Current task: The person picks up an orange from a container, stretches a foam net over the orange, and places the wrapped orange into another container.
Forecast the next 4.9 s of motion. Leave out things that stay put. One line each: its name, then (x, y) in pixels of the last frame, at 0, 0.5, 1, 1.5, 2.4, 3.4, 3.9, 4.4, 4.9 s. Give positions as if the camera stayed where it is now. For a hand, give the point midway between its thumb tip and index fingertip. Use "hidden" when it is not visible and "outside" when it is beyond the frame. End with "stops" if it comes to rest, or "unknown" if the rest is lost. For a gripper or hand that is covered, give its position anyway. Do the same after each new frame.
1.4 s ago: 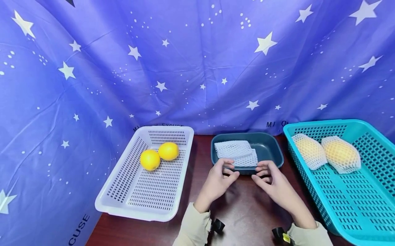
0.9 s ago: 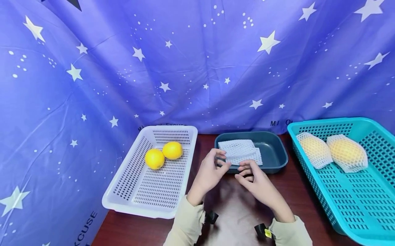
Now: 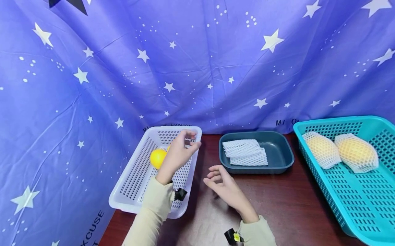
orange: (158, 159) (158, 159) (161, 159) (161, 155) (159, 158) (171, 152) (185, 161) (199, 168) (204, 171)
left hand: (202, 139) (174, 143) (170, 156) (166, 158) (164, 159) (177, 153) (193, 160) (208, 167) (211, 169)
right hand: (211, 175) (200, 179) (198, 180) (193, 181) (194, 181) (195, 181) (203, 171) (207, 172) (212, 174)

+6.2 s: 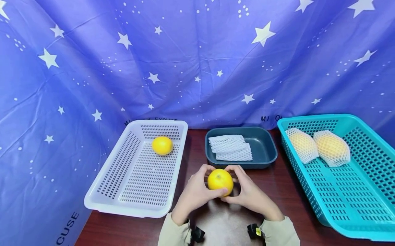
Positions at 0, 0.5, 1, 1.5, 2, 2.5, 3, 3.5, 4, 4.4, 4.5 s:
orange: (220, 182) (224, 188) (227, 189) stops
left hand: (227, 180) (232, 189) (236, 191) (237, 190) stops
right hand: (227, 186) (232, 191) (233, 192) (235, 192) (242, 188) (242, 174) (237, 160) (234, 150) stops

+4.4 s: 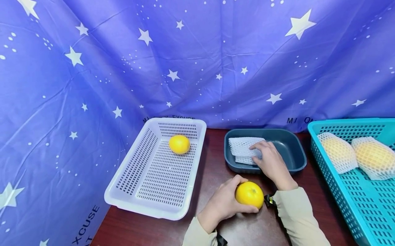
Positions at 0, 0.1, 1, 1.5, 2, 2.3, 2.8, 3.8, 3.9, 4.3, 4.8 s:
orange: (249, 195) (249, 196) (250, 195) (249, 195) (249, 195) (250, 196) (249, 200) (250, 206) (250, 206) (251, 206) (250, 211)
white foam net sleeve: (246, 146) (246, 146) (246, 145) (245, 146) (247, 142) (249, 138) (260, 137) (276, 150) (275, 150) (275, 150) (272, 153)
left hand: (259, 197) (259, 197) (259, 197) (259, 196) (259, 196) (259, 197) (259, 201) (260, 206) (260, 205) (259, 204) (253, 177)
right hand: (257, 154) (257, 154) (258, 149) (257, 151) (261, 147) (264, 144) (278, 145) (291, 157) (290, 157) (290, 157) (279, 164)

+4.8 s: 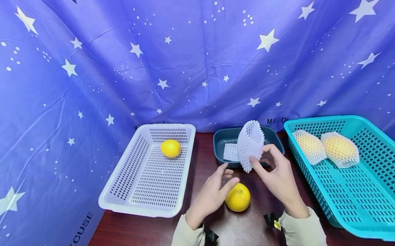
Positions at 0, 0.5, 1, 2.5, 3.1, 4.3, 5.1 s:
white foam net sleeve: (251, 145) (238, 158) (233, 160) (238, 187) stops
left hand: (239, 171) (233, 166) (226, 166) (234, 176) (232, 177) (232, 185) (230, 188)
right hand: (259, 157) (243, 165) (247, 168) (239, 170) (248, 169) (255, 179) (257, 186)

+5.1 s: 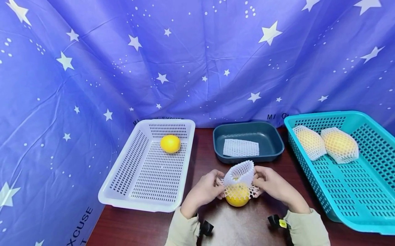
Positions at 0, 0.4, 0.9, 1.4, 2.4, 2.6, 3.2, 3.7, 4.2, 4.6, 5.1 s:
white foam net sleeve: (238, 180) (238, 180) (239, 185) (239, 183) (236, 180) (236, 180) (236, 181) (236, 184) (237, 186) stops
left hand: (229, 184) (230, 184) (229, 186) (229, 187) (227, 185) (235, 186) (241, 192) (239, 190) (238, 194) (237, 196) (239, 189)
right hand: (256, 182) (256, 181) (255, 183) (257, 186) (246, 182) (246, 182) (246, 185) (246, 187) (246, 189) (245, 192) (246, 185)

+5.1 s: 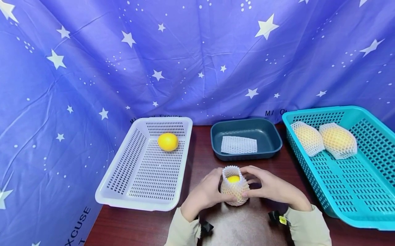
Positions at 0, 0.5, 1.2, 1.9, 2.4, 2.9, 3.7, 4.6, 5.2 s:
orange: (235, 189) (235, 189) (236, 189) (234, 184) (235, 172) (236, 166) (236, 163) (245, 164) (263, 162)
white foam net sleeve: (235, 187) (235, 188) (236, 189) (234, 184) (235, 174) (236, 169) (236, 165) (245, 166) (263, 163)
left hand: (237, 187) (238, 190) (237, 192) (236, 186) (236, 172) (236, 168) (235, 165) (244, 166) (260, 163)
right hand: (244, 183) (245, 185) (245, 187) (243, 183) (247, 171) (249, 166) (245, 162) (253, 161) (271, 158)

